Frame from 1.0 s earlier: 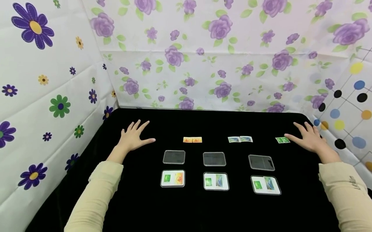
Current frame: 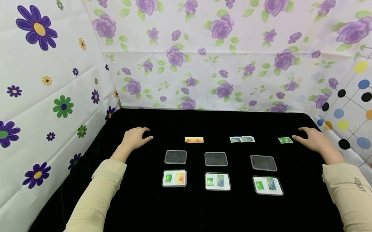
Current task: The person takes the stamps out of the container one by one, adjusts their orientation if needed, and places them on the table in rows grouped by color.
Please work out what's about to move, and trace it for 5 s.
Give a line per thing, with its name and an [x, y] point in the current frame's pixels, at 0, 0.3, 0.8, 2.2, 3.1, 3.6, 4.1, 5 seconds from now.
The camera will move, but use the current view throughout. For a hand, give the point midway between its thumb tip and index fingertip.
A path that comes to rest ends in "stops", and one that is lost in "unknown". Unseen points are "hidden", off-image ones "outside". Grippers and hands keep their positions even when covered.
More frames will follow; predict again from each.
left hand: [150, 133] [150, 133] [152, 135] [160, 152] [167, 172] [168, 176] stops
right hand: [291, 132] [291, 133] [288, 139] [271, 147] [255, 156] [243, 160] [225, 170] [199, 174]

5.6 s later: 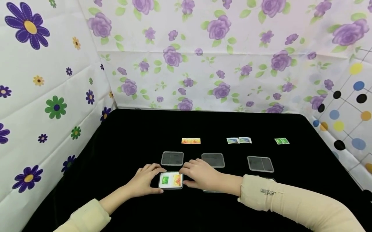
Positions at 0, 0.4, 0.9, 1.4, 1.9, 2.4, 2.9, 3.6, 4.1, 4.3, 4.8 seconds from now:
green postage stamp: [165, 180] [165, 180] [165, 180] [165, 180] [165, 180] [165, 180] [164, 180] [162, 181] [163, 180] [165, 179] [174, 177]
right hand: [180, 177] [172, 178] [165, 178] [163, 178] [164, 178] [164, 178] [163, 178] [163, 176] [164, 176] [166, 175] [173, 173]

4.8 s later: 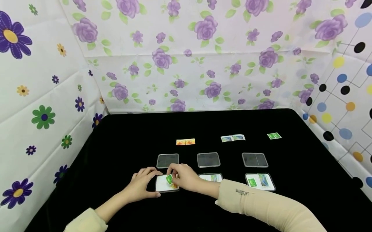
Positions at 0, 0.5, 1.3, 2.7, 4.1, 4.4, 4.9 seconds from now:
green postage stamp: [170, 179] [179, 175] [194, 171] [228, 153] [257, 130] [262, 131] [266, 132]
right hand: [168, 176] [178, 172] [194, 168] [226, 150] [255, 128] [259, 129] [262, 129]

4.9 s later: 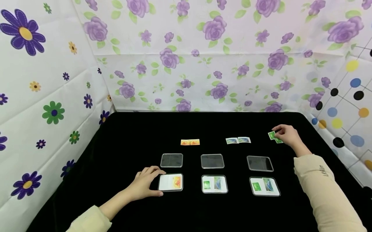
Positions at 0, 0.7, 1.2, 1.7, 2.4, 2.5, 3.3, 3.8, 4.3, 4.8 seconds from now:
right hand: [269, 132] [270, 137] [271, 138] [272, 139] [273, 140] [273, 140] [274, 140] [274, 142] [274, 143] [271, 145]

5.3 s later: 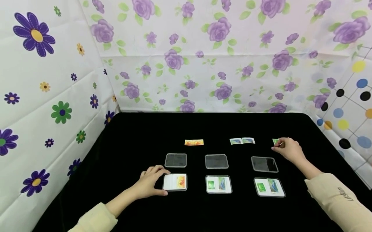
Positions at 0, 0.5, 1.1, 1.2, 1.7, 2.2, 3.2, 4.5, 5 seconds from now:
right hand: [269, 147] [264, 146] [252, 150] [250, 151] [237, 155] [224, 160] [200, 177] [178, 179] [177, 180]

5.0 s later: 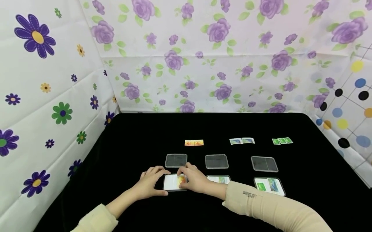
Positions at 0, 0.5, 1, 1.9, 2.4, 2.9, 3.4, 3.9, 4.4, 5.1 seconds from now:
orange postage stamp: [181, 181] [182, 181] [181, 181] [182, 182] [183, 183] [184, 183] [186, 177] [189, 172] [191, 169] [194, 160]
right hand: [177, 180] [178, 180] [178, 180] [178, 179] [180, 177] [182, 175] [186, 173] [190, 168] [192, 165] [196, 158]

